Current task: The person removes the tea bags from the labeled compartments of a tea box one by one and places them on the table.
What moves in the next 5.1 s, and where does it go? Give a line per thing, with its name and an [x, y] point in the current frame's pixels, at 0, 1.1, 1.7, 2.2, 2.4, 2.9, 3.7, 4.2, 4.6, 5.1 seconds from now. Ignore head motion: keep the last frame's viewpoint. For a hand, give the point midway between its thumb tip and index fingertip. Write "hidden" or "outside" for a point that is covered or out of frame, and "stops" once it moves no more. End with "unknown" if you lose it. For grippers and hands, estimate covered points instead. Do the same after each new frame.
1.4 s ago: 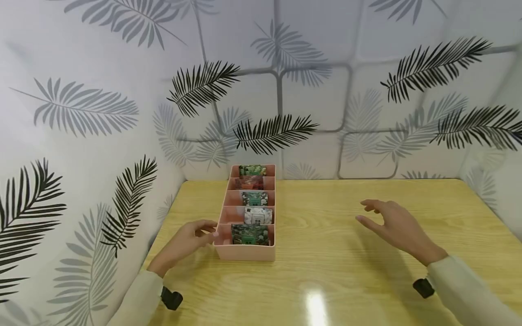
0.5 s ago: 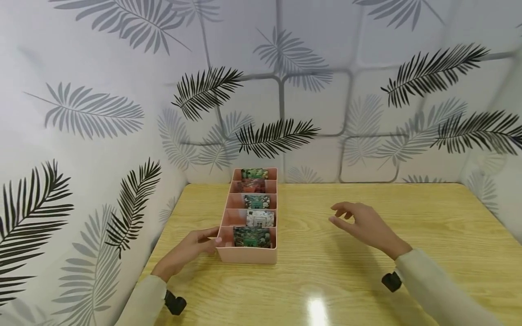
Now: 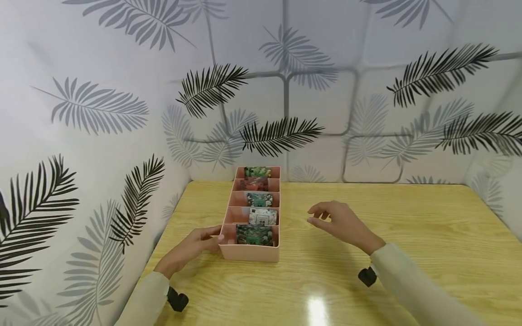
dark tea bag with green label: [254, 235] [254, 235] [252, 235] [256, 233] [259, 229] [266, 216] [291, 202] [301, 199] stops
right hand: [305, 214] [265, 229] [261, 232] [266, 222] [270, 217] [278, 202] [300, 189] [309, 186] stops

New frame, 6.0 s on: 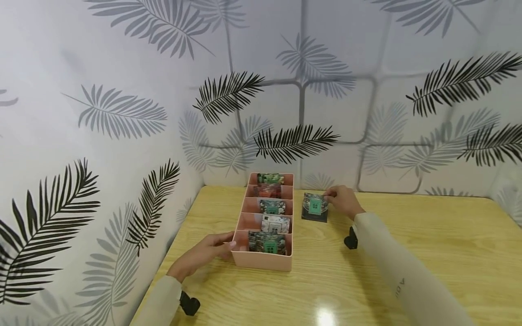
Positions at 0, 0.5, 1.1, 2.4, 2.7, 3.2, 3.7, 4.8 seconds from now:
right hand: [320, 195] [320, 196] [323, 195] [313, 208] [304, 214] [291, 220] [282, 228] [281, 232]

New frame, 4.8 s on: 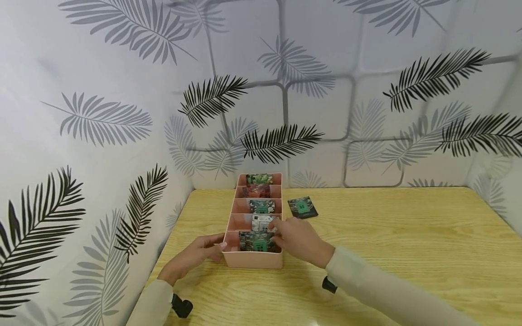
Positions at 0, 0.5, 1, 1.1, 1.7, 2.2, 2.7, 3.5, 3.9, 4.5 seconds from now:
dark tea bag with green label: [259, 242] [258, 242] [256, 242] [256, 242] [259, 240] [263, 229] [272, 223] [291, 214] [302, 210] [316, 207]
right hand: [270, 230] [267, 234] [267, 237] [267, 237] [267, 226] [273, 214] [283, 209] [301, 201] [312, 198] [324, 195]

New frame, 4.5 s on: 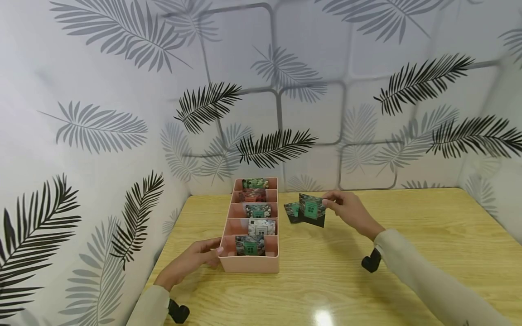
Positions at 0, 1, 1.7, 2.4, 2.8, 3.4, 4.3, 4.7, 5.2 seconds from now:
dark tea bag with green label: [312, 210] [327, 210] [328, 209] stops
right hand: [318, 198] [332, 197] [332, 195] [332, 197] [333, 195] [333, 196] [317, 200] [304, 205] [282, 214]

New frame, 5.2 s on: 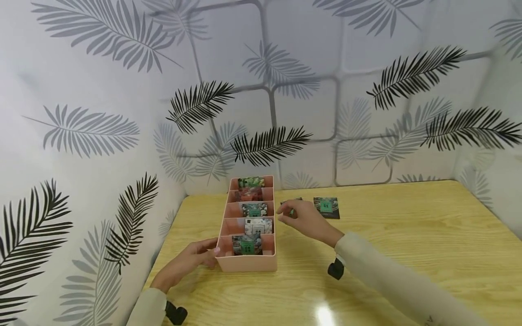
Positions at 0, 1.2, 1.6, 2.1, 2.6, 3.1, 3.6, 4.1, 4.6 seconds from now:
dark tea bag with green label: [247, 245] [249, 246] [245, 247] [243, 247] [249, 242] [260, 231] [275, 221] [289, 216] [305, 213]
right hand: [278, 212] [261, 234] [258, 238] [256, 237] [262, 223] [273, 211] [287, 203] [300, 199] [314, 198]

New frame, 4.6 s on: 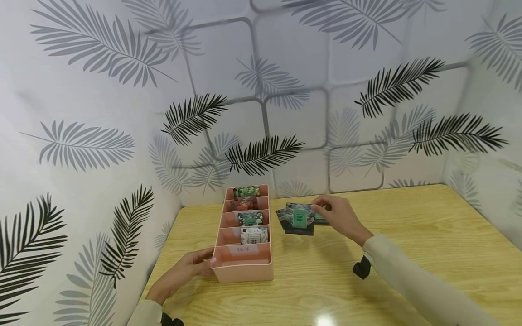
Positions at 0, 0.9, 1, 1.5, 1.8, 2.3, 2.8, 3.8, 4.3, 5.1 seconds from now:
dark tea bag with green label: [299, 219] [325, 210] [328, 209] [337, 207] [342, 207] [348, 209] [347, 208] [347, 213] stops
right hand: [308, 204] [332, 199] [334, 198] [342, 195] [347, 194] [351, 195] [351, 197] [350, 194] [340, 194] [317, 197]

